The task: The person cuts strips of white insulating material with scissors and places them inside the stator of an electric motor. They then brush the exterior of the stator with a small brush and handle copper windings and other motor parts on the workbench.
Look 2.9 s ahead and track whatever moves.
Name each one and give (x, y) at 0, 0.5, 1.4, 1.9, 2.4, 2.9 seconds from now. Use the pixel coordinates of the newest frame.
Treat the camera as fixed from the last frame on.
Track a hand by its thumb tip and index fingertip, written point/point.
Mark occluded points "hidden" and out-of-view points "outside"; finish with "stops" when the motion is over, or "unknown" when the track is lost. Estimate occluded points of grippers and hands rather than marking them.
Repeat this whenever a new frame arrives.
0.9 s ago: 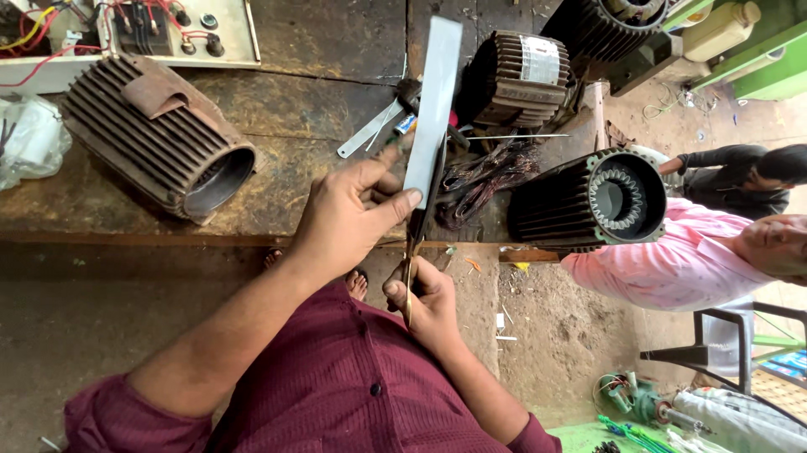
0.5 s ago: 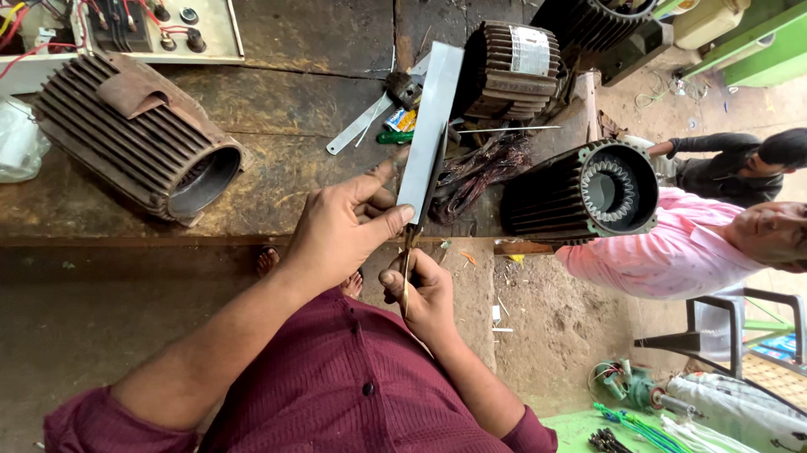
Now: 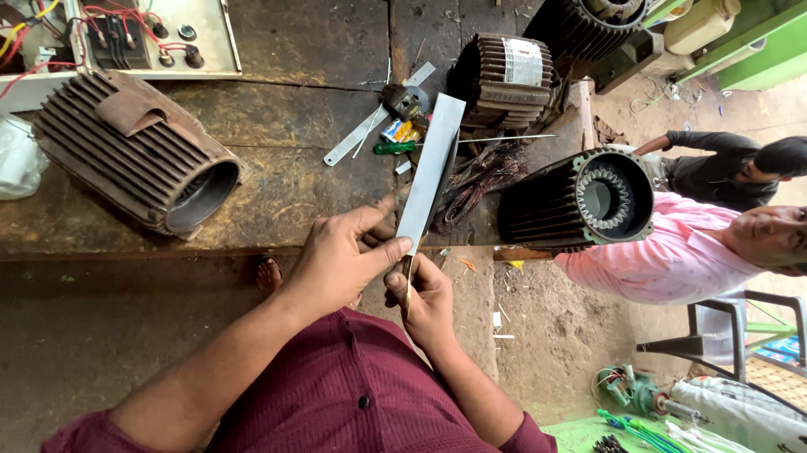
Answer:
white insulating strip: (430, 174) (427, 196) (305, 238) (311, 272) (261, 259) (214, 205)
scissors with brass handles: (415, 249) (429, 232) (393, 214) (391, 203) stops
left hand: (404, 243)/(396, 194) (399, 260)/(393, 216) (275, 272)/(272, 247) (278, 272)/(277, 263) (249, 258)/(250, 252) (140, 272)/(153, 266)
right hand: (392, 276)/(395, 282) (404, 265)/(396, 267) (400, 245)/(409, 241) (321, 284)/(321, 253) (258, 281)/(248, 245) (207, 207)/(215, 193)

